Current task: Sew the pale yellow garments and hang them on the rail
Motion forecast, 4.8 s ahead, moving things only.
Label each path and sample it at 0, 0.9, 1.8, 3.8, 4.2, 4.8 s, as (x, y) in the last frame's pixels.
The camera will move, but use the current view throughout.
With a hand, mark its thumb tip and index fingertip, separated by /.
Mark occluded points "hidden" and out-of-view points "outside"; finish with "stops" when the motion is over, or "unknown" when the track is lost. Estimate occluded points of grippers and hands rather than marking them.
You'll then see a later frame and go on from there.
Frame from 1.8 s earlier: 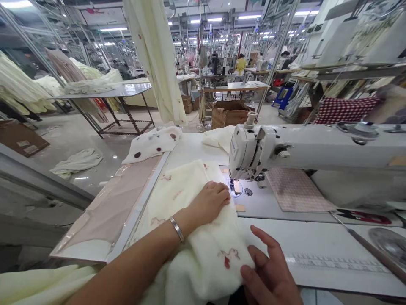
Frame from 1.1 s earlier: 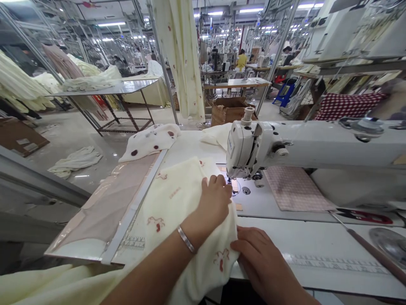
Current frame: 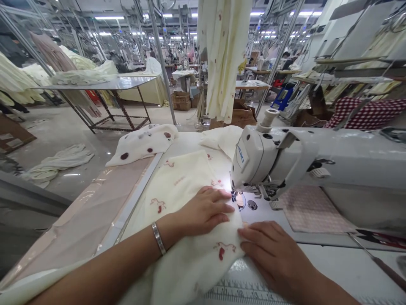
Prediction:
pale yellow printed fleece garment: (181, 216) (176, 208) (149, 231) (165, 207) (164, 217) (188, 252)
left hand: (229, 217)/(236, 211) (231, 236)/(237, 214) (213, 235)/(215, 229) (232, 210)/(233, 207) (211, 244)/(211, 213) (235, 230)/(238, 213)
right hand: (257, 247)/(244, 247) (186, 267)/(171, 238) (257, 228)/(244, 227) unknown

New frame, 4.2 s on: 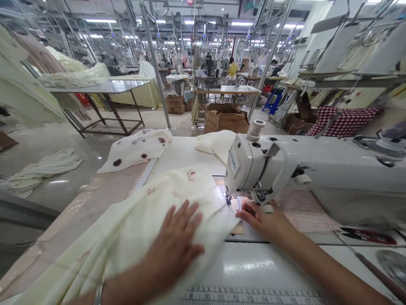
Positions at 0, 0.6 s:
pale yellow printed fleece garment: (159, 225) (183, 258)
left hand: (206, 249)/(206, 218) (229, 234)/(232, 217)
right hand: (236, 208)/(245, 208) (253, 210)/(245, 205)

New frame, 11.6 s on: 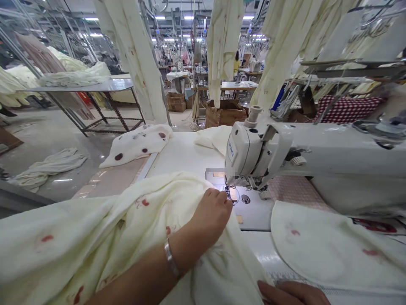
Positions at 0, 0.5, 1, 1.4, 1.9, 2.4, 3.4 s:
pale yellow printed fleece garment: (146, 237) (150, 234) (150, 234) (162, 234) (160, 236) (155, 231) (148, 251)
left hand: (230, 210)/(230, 211) (237, 223)/(233, 201) (238, 230)/(236, 216) (240, 246)/(238, 225) (243, 249)/(240, 225) (225, 213)/(224, 195) (217, 194)/(213, 188)

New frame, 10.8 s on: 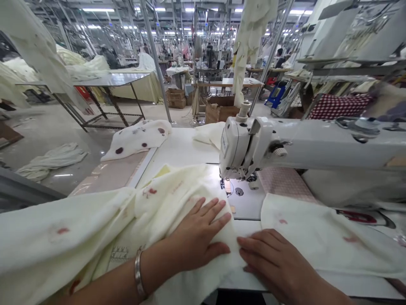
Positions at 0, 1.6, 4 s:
pale yellow printed fleece garment: (146, 225) (124, 244) (145, 247)
left hand: (230, 253)/(232, 220) (210, 229)/(206, 224) (215, 193)/(216, 194)
right hand: (250, 264)/(243, 261) (244, 280)/(250, 278) (241, 269)/(232, 258)

